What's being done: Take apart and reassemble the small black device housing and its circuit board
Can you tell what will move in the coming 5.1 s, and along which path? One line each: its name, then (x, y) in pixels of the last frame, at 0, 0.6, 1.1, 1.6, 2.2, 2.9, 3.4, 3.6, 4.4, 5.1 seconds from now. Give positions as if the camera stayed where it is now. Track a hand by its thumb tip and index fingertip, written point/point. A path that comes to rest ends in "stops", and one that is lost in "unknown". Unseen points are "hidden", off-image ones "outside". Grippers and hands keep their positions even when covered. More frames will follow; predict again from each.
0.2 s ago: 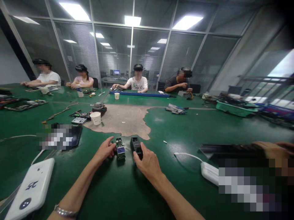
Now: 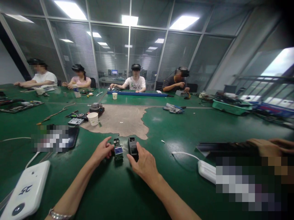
small black device housing: (133, 147) (130, 143) (115, 143) (115, 147) (115, 147) (131, 142) (131, 148) (131, 148) (114, 143) (116, 148)
right hand: (132, 154)/(138, 143) (131, 148)/(134, 139) (112, 149)/(118, 143) (112, 155)/(120, 142) (112, 156)/(119, 142) (131, 148)/(137, 135) (130, 156)/(136, 141) (131, 155)/(136, 143) (113, 150)/(121, 138) (112, 157)/(121, 143)

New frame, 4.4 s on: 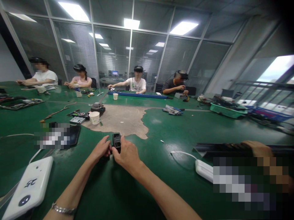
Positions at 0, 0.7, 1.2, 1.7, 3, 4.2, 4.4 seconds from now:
small black device housing: (117, 141) (118, 146) (119, 141) (136, 148) (118, 142) (116, 148) (116, 147)
right hand: (115, 148)/(123, 136) (114, 154)/(123, 141) (118, 148)/(124, 137) (136, 154)/(141, 143) (118, 148)/(123, 137) (115, 156)/(122, 142) (114, 155)/(121, 142)

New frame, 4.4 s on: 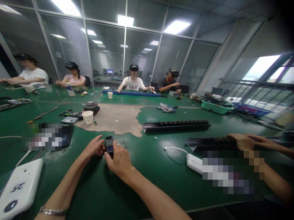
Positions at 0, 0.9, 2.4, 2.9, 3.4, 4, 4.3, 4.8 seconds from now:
small black device housing: (109, 145) (122, 146) (107, 145) (108, 146) (109, 140) (120, 146) (120, 145) (116, 139)
left hand: (105, 139)/(102, 135) (107, 144)/(104, 134) (101, 143)/(100, 135) (105, 141)/(102, 136) (104, 139)/(103, 136) (107, 145)/(104, 135) stops
right hand: (107, 154)/(115, 140) (121, 155)/(128, 142) (104, 154)/(112, 139) (105, 153)/(113, 138) (108, 146)/(117, 131) (118, 153)/(126, 137) (118, 153)/(126, 137) (115, 145)/(123, 130)

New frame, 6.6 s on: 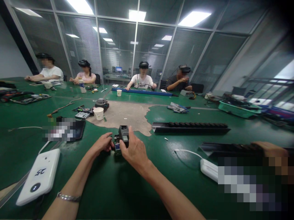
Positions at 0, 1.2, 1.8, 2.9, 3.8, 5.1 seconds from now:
small black device housing: (124, 134) (128, 145) (117, 136) (116, 143) (129, 141) (115, 142)
right hand: (123, 142)/(131, 127) (128, 153)/(134, 137) (117, 141)/(126, 126) (114, 150)/(123, 134) (129, 146)/(136, 130) (113, 148)/(122, 131)

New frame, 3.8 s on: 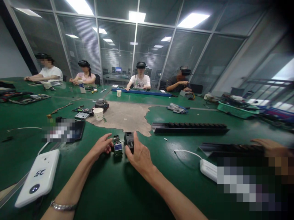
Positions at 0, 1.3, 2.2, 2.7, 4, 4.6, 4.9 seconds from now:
small black device housing: (129, 141) (115, 143) (117, 144) (117, 139) (130, 138) (115, 143) (115, 144)
right hand: (129, 146)/(136, 131) (113, 149)/(122, 131) (114, 152)/(122, 140) (116, 147)/(124, 135) (130, 145)/(135, 136) (114, 148)/(121, 140) (114, 153)/(122, 140)

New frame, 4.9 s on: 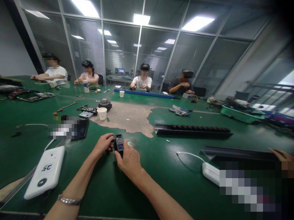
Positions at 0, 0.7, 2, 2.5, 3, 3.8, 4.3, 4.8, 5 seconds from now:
small black device housing: (119, 143) (123, 138) (131, 137) (119, 140) (121, 144) (131, 136) (132, 143) (125, 137) (121, 140)
right hand: (118, 152)/(125, 140) (121, 146)/(129, 134) (132, 143)/(135, 136) (118, 148)/(125, 139) (118, 152)/(126, 141) (131, 143)/(135, 139) (132, 150)/(139, 139) (126, 142)/(129, 139) (119, 145)/(124, 142)

